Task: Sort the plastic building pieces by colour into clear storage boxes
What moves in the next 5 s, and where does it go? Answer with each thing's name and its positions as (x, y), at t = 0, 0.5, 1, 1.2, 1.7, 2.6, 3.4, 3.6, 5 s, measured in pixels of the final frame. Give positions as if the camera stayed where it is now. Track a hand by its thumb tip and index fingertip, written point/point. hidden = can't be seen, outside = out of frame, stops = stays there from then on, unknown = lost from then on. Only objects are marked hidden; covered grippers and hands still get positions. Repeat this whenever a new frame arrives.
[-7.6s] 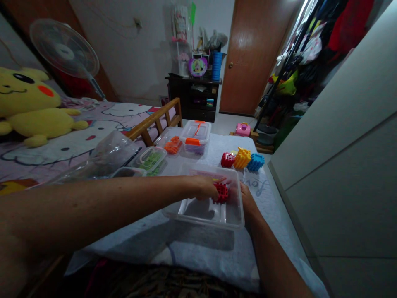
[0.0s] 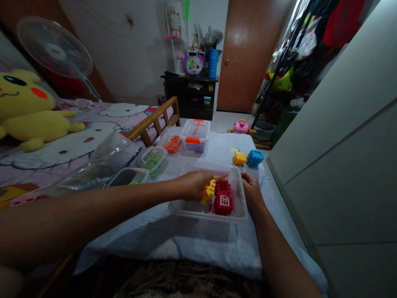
left hand: (205, 199)/(221, 185) (208, 201)/(213, 191) (196, 202)/(209, 188) (202, 199)/(208, 189) (213, 201)/(211, 183) (209, 196)/(217, 191) (206, 196)/(213, 194) (208, 194)/(215, 193) (214, 182)/(215, 171)
right hand: (237, 179)/(237, 177) (239, 180)/(237, 178) (240, 180)/(239, 176) (241, 180)/(240, 176) (241, 180)/(239, 176) (239, 180)/(239, 177) (239, 180)/(238, 177) (239, 180)/(238, 177) (249, 170)/(247, 166)

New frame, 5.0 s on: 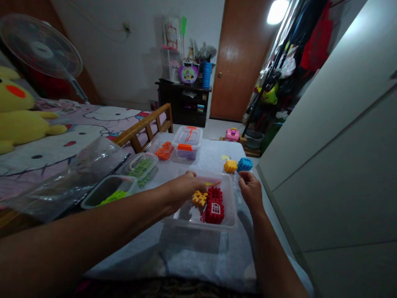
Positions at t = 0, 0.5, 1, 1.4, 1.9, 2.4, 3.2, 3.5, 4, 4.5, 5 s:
stack of yellow gear-shaped pieces: (231, 166) (231, 166) (226, 168) (225, 169) (192, 183) (180, 201) (181, 199) (181, 200) (181, 198) stops
left hand: (205, 191)/(207, 179) (175, 173)/(176, 167) (180, 167)/(184, 163) (178, 169)/(185, 168) (176, 172)/(182, 170) stops
right hand: (239, 177)/(237, 174) (230, 173)/(225, 158) (228, 172)/(225, 166) (226, 170)/(225, 164) (199, 193)/(188, 180) (182, 212)/(179, 197) (180, 206)/(182, 190) (183, 209)/(180, 189) (187, 199)/(177, 182) (190, 194)/(183, 194) (186, 221)/(175, 228)

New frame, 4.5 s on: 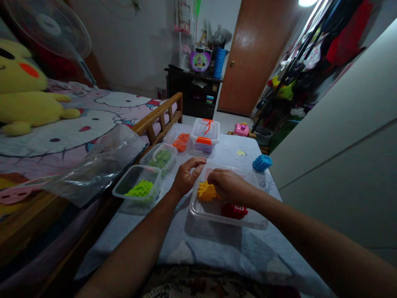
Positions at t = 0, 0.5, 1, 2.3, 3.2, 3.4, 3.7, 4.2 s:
stack of blue building pieces: (264, 161) (264, 161) (264, 161) (259, 162) (265, 148) (242, 171) (219, 203) (216, 213)
right hand: (216, 188)/(208, 188) (212, 214)/(201, 220) (211, 214)/(204, 216) (262, 168)/(260, 153) (262, 158)/(258, 145) (246, 184)/(233, 164) (225, 214)/(211, 198) (214, 211)/(211, 212)

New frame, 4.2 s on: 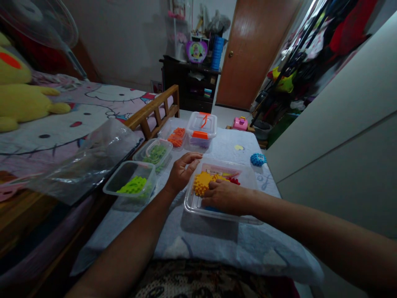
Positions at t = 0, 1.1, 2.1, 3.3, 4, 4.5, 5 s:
stack of blue pieces with white window: (258, 160) (258, 160) (258, 160) (256, 146) (198, 197) (198, 198) (199, 201)
right hand: (210, 206)/(207, 207) (214, 200)/(205, 209) (259, 155)/(255, 145) (252, 156)/(249, 144) (197, 210)/(195, 194) (198, 207)/(195, 190) (211, 199)/(202, 196)

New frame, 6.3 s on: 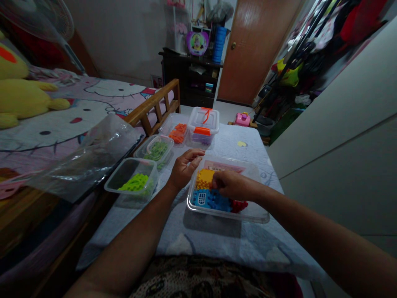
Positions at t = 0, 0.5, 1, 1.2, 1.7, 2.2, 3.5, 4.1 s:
right hand: (223, 193)/(216, 190) (225, 191)/(217, 189) (227, 192)/(218, 194) (225, 193)/(217, 196) (209, 195)/(207, 189) (210, 194)/(207, 191) (218, 195)/(215, 200) (220, 195)/(215, 202)

